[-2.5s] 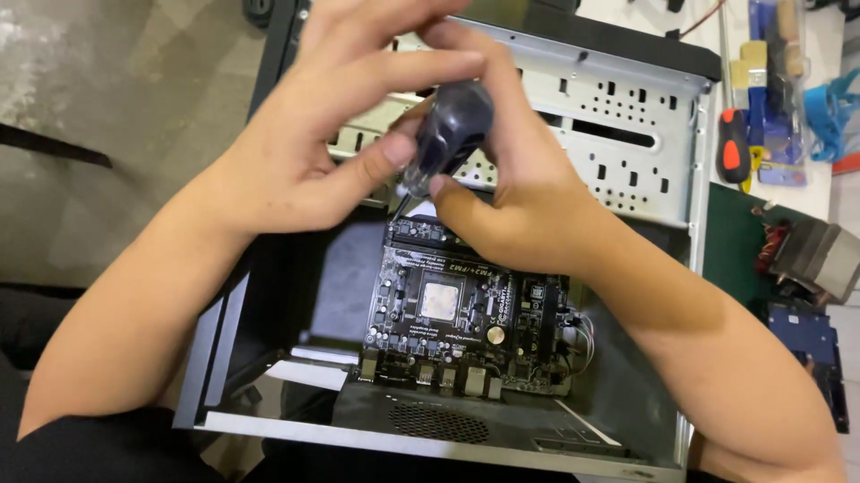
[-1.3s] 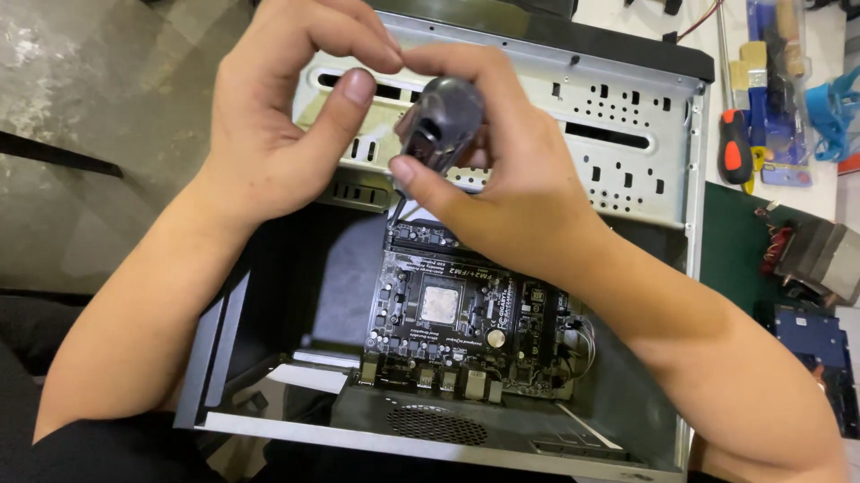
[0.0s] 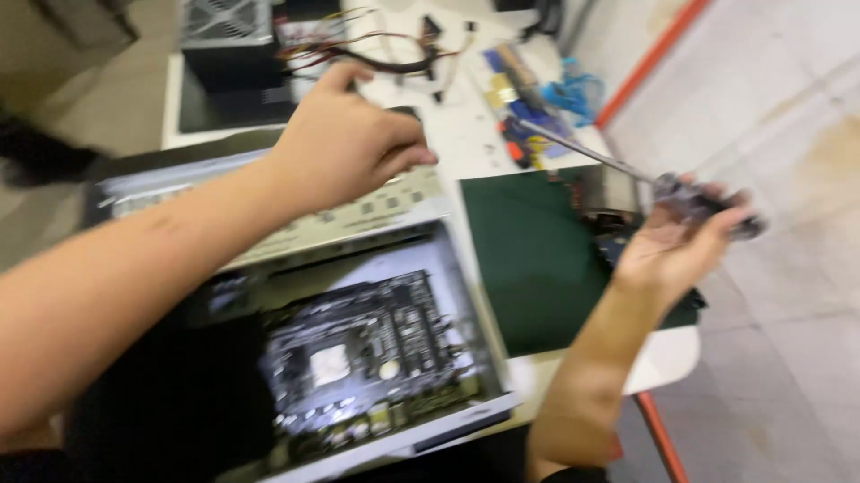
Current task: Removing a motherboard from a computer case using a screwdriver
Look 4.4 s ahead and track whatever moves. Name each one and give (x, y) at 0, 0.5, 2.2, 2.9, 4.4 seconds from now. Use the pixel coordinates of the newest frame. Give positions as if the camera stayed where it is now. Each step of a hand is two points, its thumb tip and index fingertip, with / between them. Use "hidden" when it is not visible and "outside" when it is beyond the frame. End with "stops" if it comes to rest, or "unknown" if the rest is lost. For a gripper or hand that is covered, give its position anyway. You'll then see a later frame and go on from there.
screwdriver with black and clear handle: (668, 190) (643, 216) (520, 214) (503, 360) (492, 361)
left hand: (437, 155)/(404, 153) (504, 147)/(498, 138) (307, 318)/(315, 289) (293, 312)/(328, 277) (336, 282)/(314, 278)
right hand: (732, 214)/(737, 197) (636, 225)/(686, 236) (531, 200)/(559, 174) (550, 335)/(525, 348) (509, 375)/(506, 342)

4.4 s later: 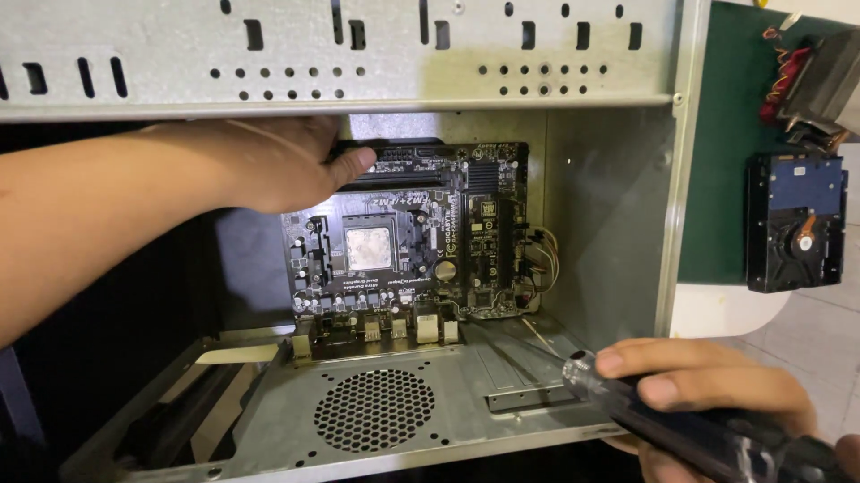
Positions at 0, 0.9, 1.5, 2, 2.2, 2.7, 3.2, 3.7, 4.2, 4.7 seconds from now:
screwdriver with black and clear handle: (632, 405) (630, 400) (589, 421) (594, 401) (588, 404) (579, 403) (597, 412) (626, 405) (627, 409) (619, 410)
left hand: (378, 155)/(335, 120) (379, 165)/(343, 118) (317, 192)/(254, 186) (296, 197)/(256, 226) (299, 197)/(249, 214) (310, 202)/(253, 213) (317, 203)/(254, 200) (316, 199)/(262, 209) (319, 200)/(258, 208) (314, 192)/(250, 203)
right hand: (667, 454)/(664, 383) (660, 432)/(679, 381) outside/(627, 451) (685, 448)/(635, 425) (691, 454)/(650, 441) (637, 477)/(620, 468) outside/(664, 440) outside/(719, 423) outside/(736, 439) outside/(724, 422)

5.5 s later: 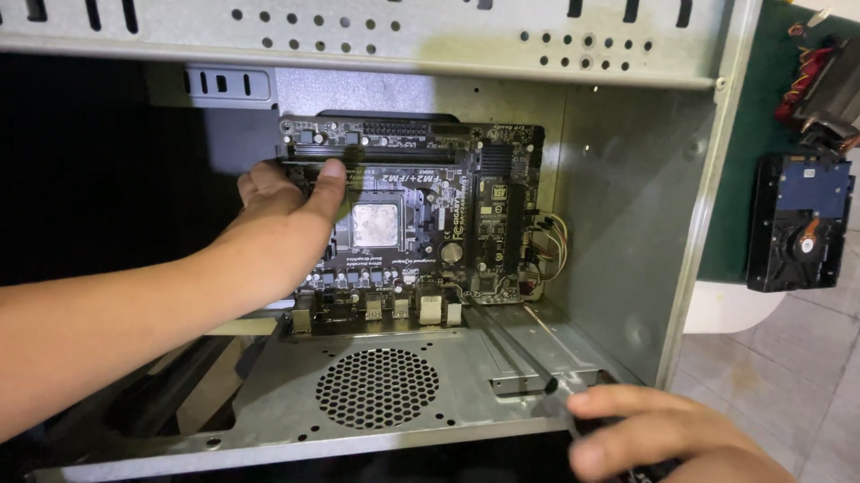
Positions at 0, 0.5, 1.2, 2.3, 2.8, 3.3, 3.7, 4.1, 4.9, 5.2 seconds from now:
screwdriver with black and clear handle: (580, 419) (604, 411) (604, 464) outside (635, 433) (622, 408) (626, 406) (616, 419) (641, 395) (629, 387)
left hand: (331, 160)/(265, 174) (349, 170)/(267, 151) (571, 473)/(660, 356) outside/(653, 413) (538, 438)/(608, 354) (549, 420)/(571, 362) (531, 402)/(554, 380) (539, 407)/(538, 362) (551, 428)/(603, 371) (536, 379)/(570, 340)
right hand: outside outside/(717, 470) outside outside outside/(731, 432) (561, 454)/(760, 410) (568, 471)/(798, 406) outside/(766, 462) (612, 451)/(825, 407) (569, 476)/(820, 396)

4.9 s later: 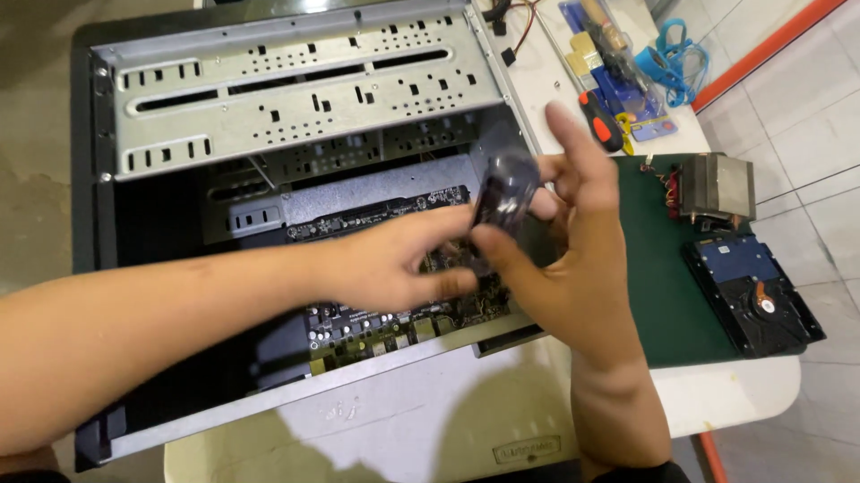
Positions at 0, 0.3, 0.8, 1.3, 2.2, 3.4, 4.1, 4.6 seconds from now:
screwdriver with black and clear handle: (497, 215) (500, 224) (503, 234) (507, 225) (507, 227) (737, 192) (615, 259) (590, 270)
left hand: (479, 284)/(505, 247) (475, 281)/(489, 251) (480, 300)/(497, 260) (476, 283)/(495, 262) (477, 280)/(492, 264) (451, 207)/(479, 206) (436, 265)/(474, 246) (435, 229)/(472, 207)
right hand: (482, 235)/(537, 146) (460, 252)/(521, 137) (448, 261)/(486, 165) (504, 244)/(503, 143) (475, 240)/(505, 171) (811, 171)/outside (591, 283)/(674, 209) (577, 272)/(639, 227)

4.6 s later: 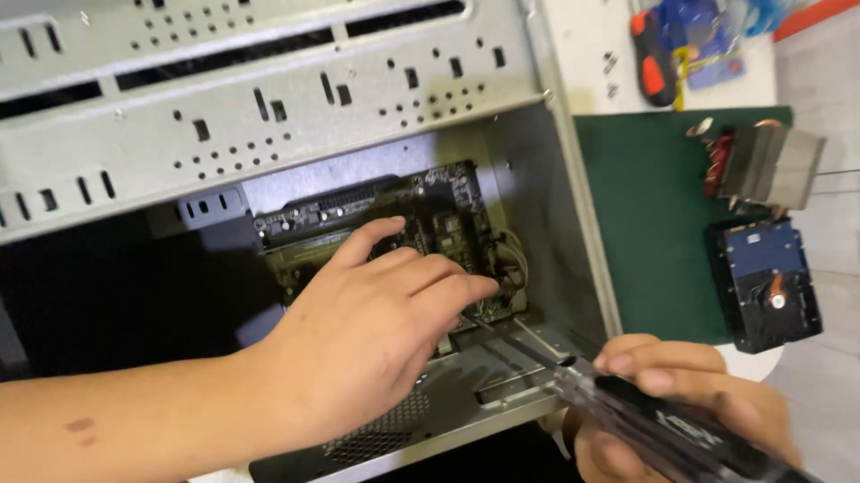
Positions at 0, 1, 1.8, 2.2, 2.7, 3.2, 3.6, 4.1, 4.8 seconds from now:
screwdriver with black and clear handle: (632, 419) (592, 391) (598, 399) (597, 399) (609, 392) (601, 384) (598, 384) (600, 386) (604, 404)
left hand: (442, 314)/(489, 287) (426, 319)/(485, 283) (425, 317)/(482, 287) (426, 319)/(481, 294) (406, 305)/(448, 284) (410, 303)/(450, 289) (414, 299)/(445, 293) (411, 301)/(445, 294) (444, 339)/(452, 317)
right hand: (615, 411)/(706, 383) (586, 431)/(659, 346) (609, 459)/(669, 360) (647, 446)/(668, 368) (584, 410)/(661, 339) (614, 423)/(661, 343) (576, 398)/(656, 339) (570, 407)/(649, 345) (544, 413)/(615, 358)

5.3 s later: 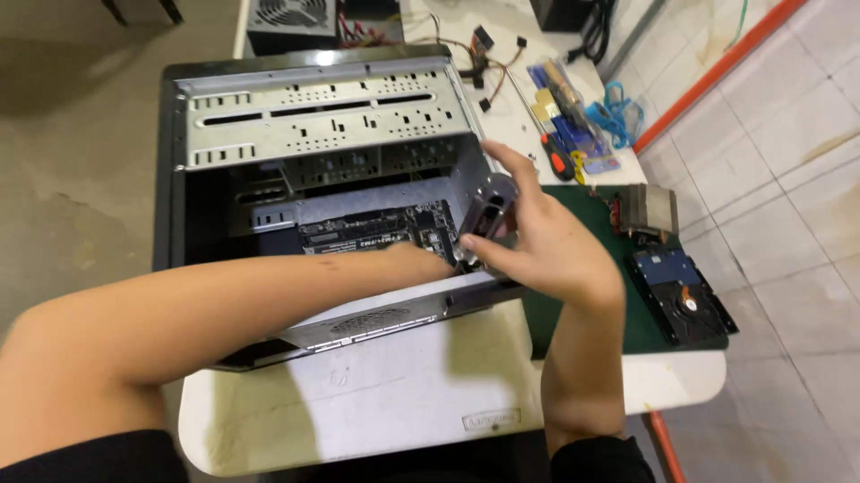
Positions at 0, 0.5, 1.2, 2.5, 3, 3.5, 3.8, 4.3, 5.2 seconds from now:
screwdriver with black and clear handle: (484, 221) (483, 207) (463, 209) (469, 218) (459, 224) (456, 224) (448, 216) (450, 208) (572, 211)
left hand: (444, 282)/(438, 282) (434, 275)/(423, 281) (451, 294)/(447, 289) (457, 272)/(441, 270) (456, 277)/(441, 276) (449, 285)/(436, 283) (448, 288)/(436, 285) (446, 293)/(435, 290) (441, 283)/(438, 283)
right hand: (467, 242)/(487, 153) (477, 202)/(510, 161) (452, 208)/(484, 127) (481, 213)/(483, 157) (462, 211)/(478, 165) (443, 224)/(476, 180) (462, 205)/(473, 150) (444, 194)/(464, 139) (619, 188)/(619, 162)

